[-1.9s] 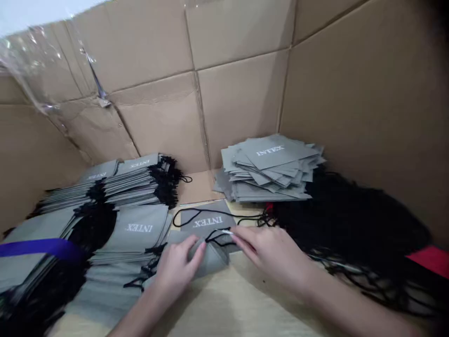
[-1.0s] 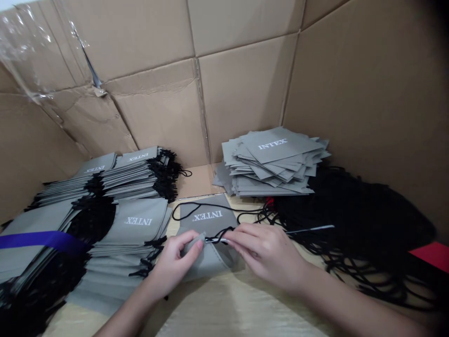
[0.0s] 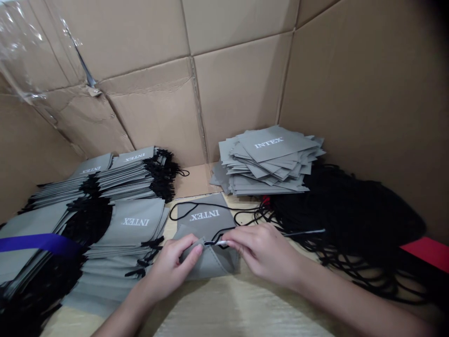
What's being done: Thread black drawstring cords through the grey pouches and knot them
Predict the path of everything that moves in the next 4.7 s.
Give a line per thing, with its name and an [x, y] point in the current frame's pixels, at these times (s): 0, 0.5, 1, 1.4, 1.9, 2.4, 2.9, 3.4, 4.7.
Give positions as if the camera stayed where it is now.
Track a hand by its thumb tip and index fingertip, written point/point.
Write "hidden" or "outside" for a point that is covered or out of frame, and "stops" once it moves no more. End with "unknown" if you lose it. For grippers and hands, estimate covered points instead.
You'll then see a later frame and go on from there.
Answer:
grey fabric pouch: [210, 260] [205, 253] [197, 244] [197, 244] [203, 260] [206, 260] [209, 258] [209, 260] [212, 261]
black drawstring cord: [220, 235] [215, 235] [212, 241] [210, 240] [222, 258] [224, 254] [222, 247] [220, 245] [226, 250]
long metal threading needle: [267, 237] [267, 241] [260, 247] [264, 252] [263, 249] [269, 247] [271, 252] [267, 247] [226, 242]
left hand: [202, 247]/[200, 258] [196, 241]/[192, 243] [196, 244]/[197, 248] [196, 243]/[198, 249] [187, 241]/[192, 252] [192, 242]/[199, 248] [195, 242]/[200, 245] [202, 247]/[202, 251] [203, 244]/[204, 254]
right hand: [231, 241]/[224, 244] [230, 244]/[224, 247] [227, 247]/[218, 248] [225, 247]/[216, 249] [228, 248]/[218, 249] [231, 248]/[220, 248] [229, 246]/[225, 252] [227, 245]/[226, 253] [242, 243]/[251, 248]

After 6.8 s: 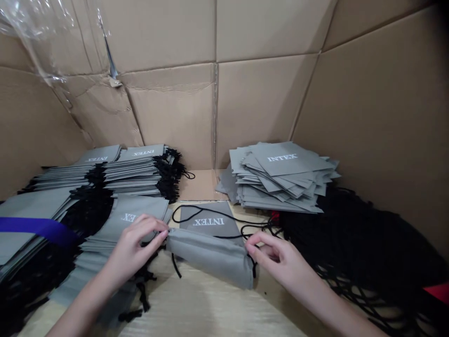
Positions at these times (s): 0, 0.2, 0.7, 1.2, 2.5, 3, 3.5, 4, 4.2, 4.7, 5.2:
grey fabric pouch: [212, 256] [208, 258] [210, 268] [215, 262] hidden hidden [229, 257] [238, 250] [240, 250] [227, 256] [226, 259]
black drawstring cord: [253, 262] [252, 268] [153, 273] [159, 256] [164, 234] [169, 238] [166, 243] [173, 225] [174, 225] [169, 249] [168, 255]
long metal threading needle: hidden hidden hidden hidden hidden hidden [220, 232] [227, 226] [228, 226] [218, 237] [218, 238]
left hand: [165, 234]/[167, 237] [163, 227]/[161, 233] [167, 231]/[159, 245] [159, 222]/[158, 233] [170, 225]/[171, 238] [166, 223]/[168, 223] [170, 227]/[171, 234] [158, 221]/[152, 228] [159, 220]/[153, 227] [175, 232]/[173, 230] [175, 235]/[173, 230]
right hand: [246, 247]/[249, 255] [238, 254]/[238, 255] [240, 252]/[238, 259] [244, 248]/[242, 252] unknown

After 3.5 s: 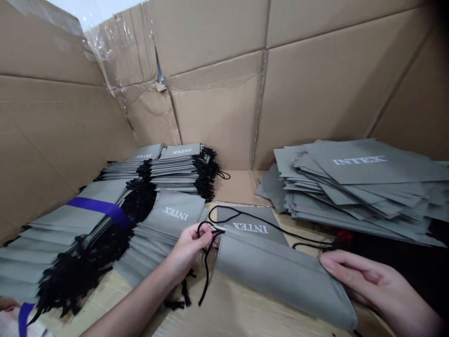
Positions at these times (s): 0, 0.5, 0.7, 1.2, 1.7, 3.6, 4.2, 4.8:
grey fabric pouch: [281, 277] [293, 272] [295, 272] [280, 276] [278, 279] [294, 280] [288, 279] [287, 283]
black drawstring cord: [208, 245] [215, 228] [216, 228] [212, 252] [210, 258] [212, 237] [218, 245] [217, 241]
long metal threading needle: [268, 245] [275, 239] [277, 240] [266, 250] [266, 251] [279, 245] [274, 244] [275, 252]
left hand: [213, 230]/[212, 236] [201, 221]/[194, 227] [201, 220]/[194, 226] [219, 236]/[214, 232] [217, 238]/[214, 232] [200, 221]/[208, 219] [209, 223]/[215, 240] [216, 234]/[217, 233]
right hand: [319, 261]/[313, 265] [331, 252]/[327, 253] [332, 251]/[328, 251] [315, 261]/[311, 269] [314, 263]/[309, 269] [333, 262]/[334, 258] [330, 262]/[327, 261] unknown

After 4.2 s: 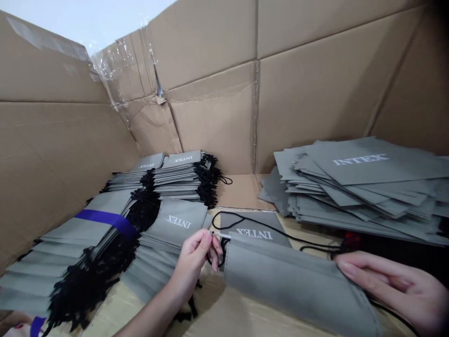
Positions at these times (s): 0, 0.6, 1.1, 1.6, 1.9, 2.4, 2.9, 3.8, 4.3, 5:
grey fabric pouch: [295, 286] [293, 290] [292, 294] [288, 304] [278, 296] [282, 302] [286, 304] [271, 305] [283, 313] [280, 326]
black drawstring cord: [221, 253] [220, 248] [218, 258] outside outside outside outside outside outside outside
long metal threading needle: [277, 250] [278, 259] [276, 261] [312, 268] [336, 274] [337, 278] [347, 278] [377, 272] [403, 271] [384, 273]
left hand: [211, 231]/[218, 248] [219, 241]/[220, 241] [197, 240]/[214, 228] [246, 268]/[241, 282] [242, 260]/[224, 271] [242, 267]/[221, 276] [241, 275]/[223, 277] [234, 281]/[216, 293] [242, 288]/[225, 297] [234, 293]/[217, 303]

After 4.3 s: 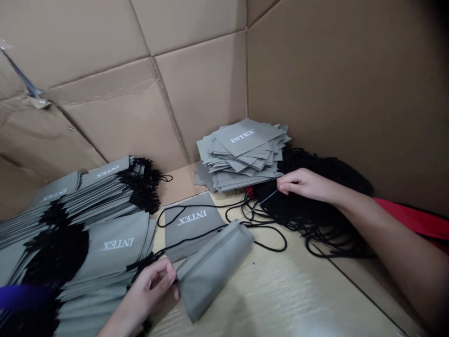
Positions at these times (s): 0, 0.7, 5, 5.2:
grey fabric pouch: [214, 268] [211, 280] hidden [170, 277]
black drawstring cord: [272, 245] [264, 248] [229, 226] [228, 225]
left hand: [179, 270]/[171, 287] [171, 280]/[162, 299] unknown
right hand: [277, 187]/[290, 196] [270, 192]/[284, 198] [234, 225]/[232, 228] [235, 222]/[231, 225]

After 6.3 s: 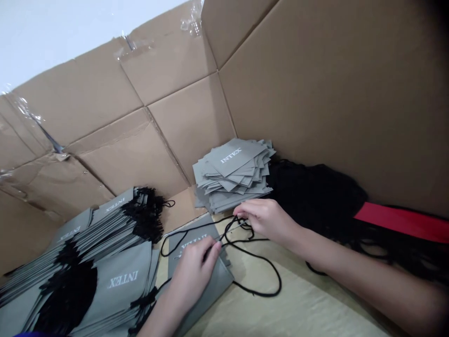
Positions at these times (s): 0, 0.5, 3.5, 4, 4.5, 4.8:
grey fabric pouch: [209, 288] [191, 301] hidden hidden [219, 299] [227, 309]
black drawstring cord: [242, 249] [226, 244] hidden [229, 256] [229, 259] [232, 266]
left hand: [219, 242]/[218, 260] [207, 240]/[210, 249] unknown
right hand: [244, 210]/[236, 218] [238, 218]/[236, 224] unknown

